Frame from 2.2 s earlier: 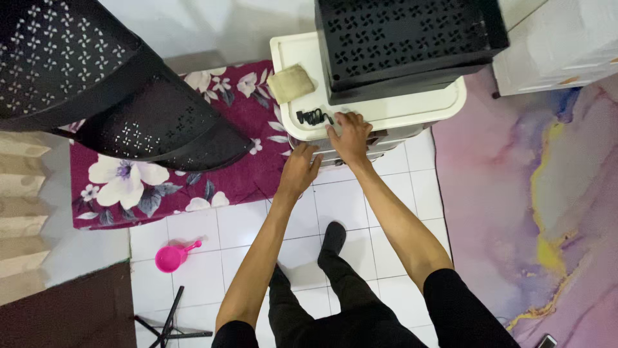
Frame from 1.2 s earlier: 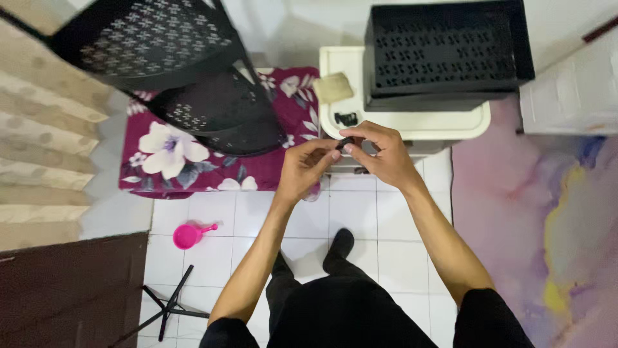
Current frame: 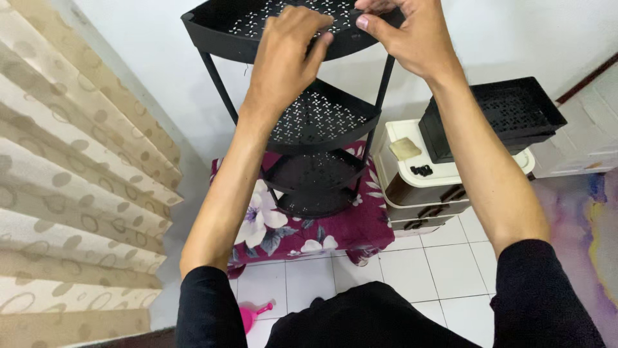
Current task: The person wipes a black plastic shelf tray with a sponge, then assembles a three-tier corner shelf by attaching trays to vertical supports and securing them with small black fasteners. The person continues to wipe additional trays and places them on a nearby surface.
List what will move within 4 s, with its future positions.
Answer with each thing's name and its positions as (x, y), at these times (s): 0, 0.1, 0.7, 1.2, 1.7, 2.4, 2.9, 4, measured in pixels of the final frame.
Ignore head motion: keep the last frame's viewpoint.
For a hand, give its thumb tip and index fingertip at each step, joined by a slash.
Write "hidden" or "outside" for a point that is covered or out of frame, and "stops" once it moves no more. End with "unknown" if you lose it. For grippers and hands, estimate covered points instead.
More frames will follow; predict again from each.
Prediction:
left hand: (331, 38)/(331, 22) (340, 38)/(339, 16) (347, 31)/outside (342, 34)/(353, 10) (344, 33)/(354, 10) (392, 155)/(391, 149) (416, 190)/(417, 182) (416, 169)/(416, 163)
right hand: (365, 23)/(366, 12) (368, 17)/(369, 4) (367, 14)/(368, 2) (356, 25)/(358, 11) (364, 28)/(363, 9) (460, 132)/(461, 123) (437, 175)/(435, 170) (430, 171)/(436, 154)

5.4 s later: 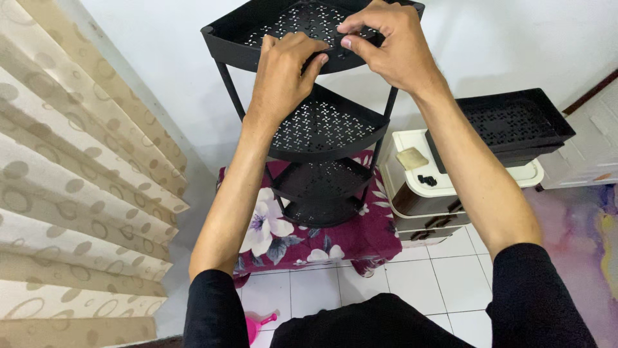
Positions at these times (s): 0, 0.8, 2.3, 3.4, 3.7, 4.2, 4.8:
small black plastic hook: (341, 50) (336, 54) (337, 67) hidden hidden hidden hidden
left hand: (327, 57)/(326, 49) (328, 54)/(334, 43) (331, 63)/(324, 59) (383, 159)/(381, 152) (408, 177)/(407, 173) (420, 188)/(421, 183) (419, 188)/(418, 180)
right hand: (345, 43)/(343, 32) (344, 56)/(343, 40) (357, 64)/(360, 43) (474, 108)/(474, 99) (473, 158)/(472, 152) (429, 183)/(430, 175) (426, 184)/(428, 176)

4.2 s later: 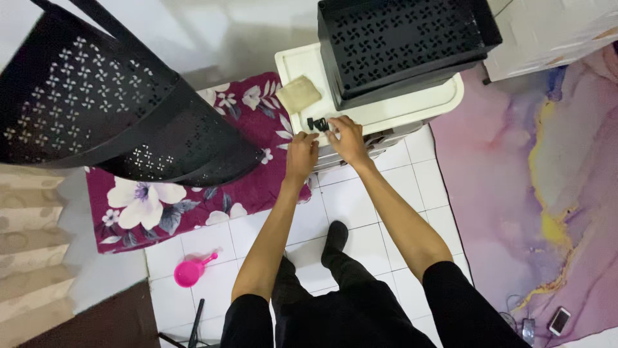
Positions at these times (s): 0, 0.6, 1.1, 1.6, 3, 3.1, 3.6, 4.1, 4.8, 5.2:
small black plastic hook: (324, 126) (326, 125) (341, 125) (337, 125) (346, 127) (344, 130) (326, 132) (184, 168) outside outside
small black plastic hook: (321, 125) (321, 128) (337, 127) (329, 127) (327, 134) (327, 134) hidden hidden (277, 167) (277, 167)
left hand: (316, 143)/(317, 135) (315, 142)/(314, 132) (320, 140)/(318, 131) (331, 131)/(331, 119) (325, 135)/(324, 131) (325, 135)/(324, 131) (320, 131)/(322, 128) (203, 166)/(201, 148) outside outside
right hand: (328, 134)/(329, 123) (328, 133)/(329, 123) (343, 129)/(342, 120) (337, 131)/(335, 121) (350, 132)/(350, 125) (348, 132)/(347, 126) (332, 131)/(330, 122) (213, 160)/(202, 149) outside outside

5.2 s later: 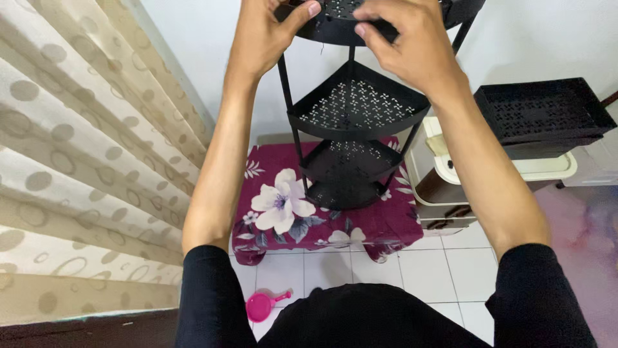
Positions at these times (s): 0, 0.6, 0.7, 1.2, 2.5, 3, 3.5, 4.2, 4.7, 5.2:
small black plastic hook: (334, 15) (323, 19) (324, 18) (324, 17) (388, 19) (384, 17) (379, 15) (381, 18) (387, 17) hidden
left hand: (317, 7)/(315, 1) (311, 10)/(309, 4) (314, 11)/(312, 1) (316, 12)/(316, 1) (370, 22)/(369, 1) (389, 21)/(382, 11) (376, 23)/(374, 14) (380, 17)/(380, 16) (390, 32)/(386, 9) (297, 3)/outside
right hand: (364, 31)/(364, 21) (340, 26)/(338, 23) (340, 24)/(339, 22) (338, 22)/(336, 22) (401, 24)/(401, 10) unknown

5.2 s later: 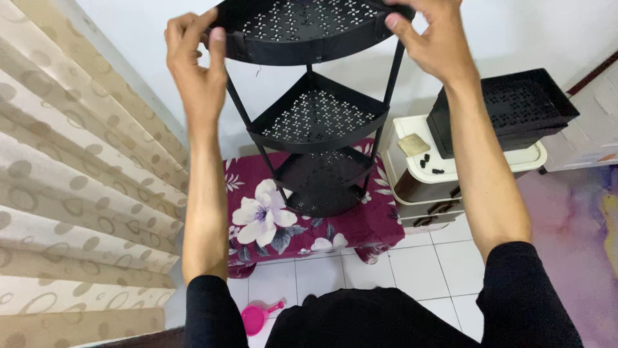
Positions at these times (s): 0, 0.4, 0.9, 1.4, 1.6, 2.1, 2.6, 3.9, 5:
small black plastic hook: (437, 171) (437, 171) (437, 171) (437, 171) (437, 171) (427, 168) (417, 162) (337, 124) hidden
left hand: (225, 28)/(220, 11) (234, 55)/(231, 34) (242, 51)/(240, 39) (275, 106)/(271, 106) (376, 153)/(373, 149) (413, 184)/(411, 182) (418, 170)/(415, 166) (333, 129)/(331, 127) (341, 135)/(337, 125)

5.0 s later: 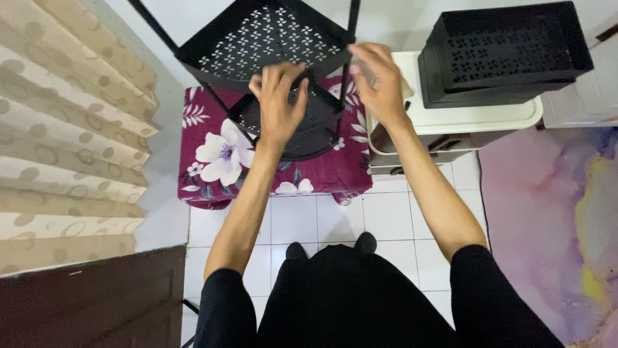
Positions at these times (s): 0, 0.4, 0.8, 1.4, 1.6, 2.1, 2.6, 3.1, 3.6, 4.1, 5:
small black plastic hook: (409, 111) (409, 111) (399, 123) (401, 115) (403, 109) (316, 125) (269, 74) (274, 73) (273, 76) (273, 78) (276, 81)
left hand: (305, 84)/(301, 70) (376, 131)/(375, 124) (393, 131)/(391, 121) (393, 116)/(391, 108) (398, 117)/(400, 108) (317, 132)/(315, 122) (266, 81)/(264, 68) (272, 78)/(274, 72) (270, 79)/(272, 76) stops
right hand: (353, 69)/(351, 50) (436, 112)/(436, 105) (412, 129)/(412, 122) (405, 116)/(406, 114) (400, 120)/(404, 114) (321, 129)/(322, 121) (277, 71)/(276, 62) (279, 71)/(278, 64) (277, 78)/(277, 71) (278, 83)/(278, 73) (275, 98)/(284, 83)

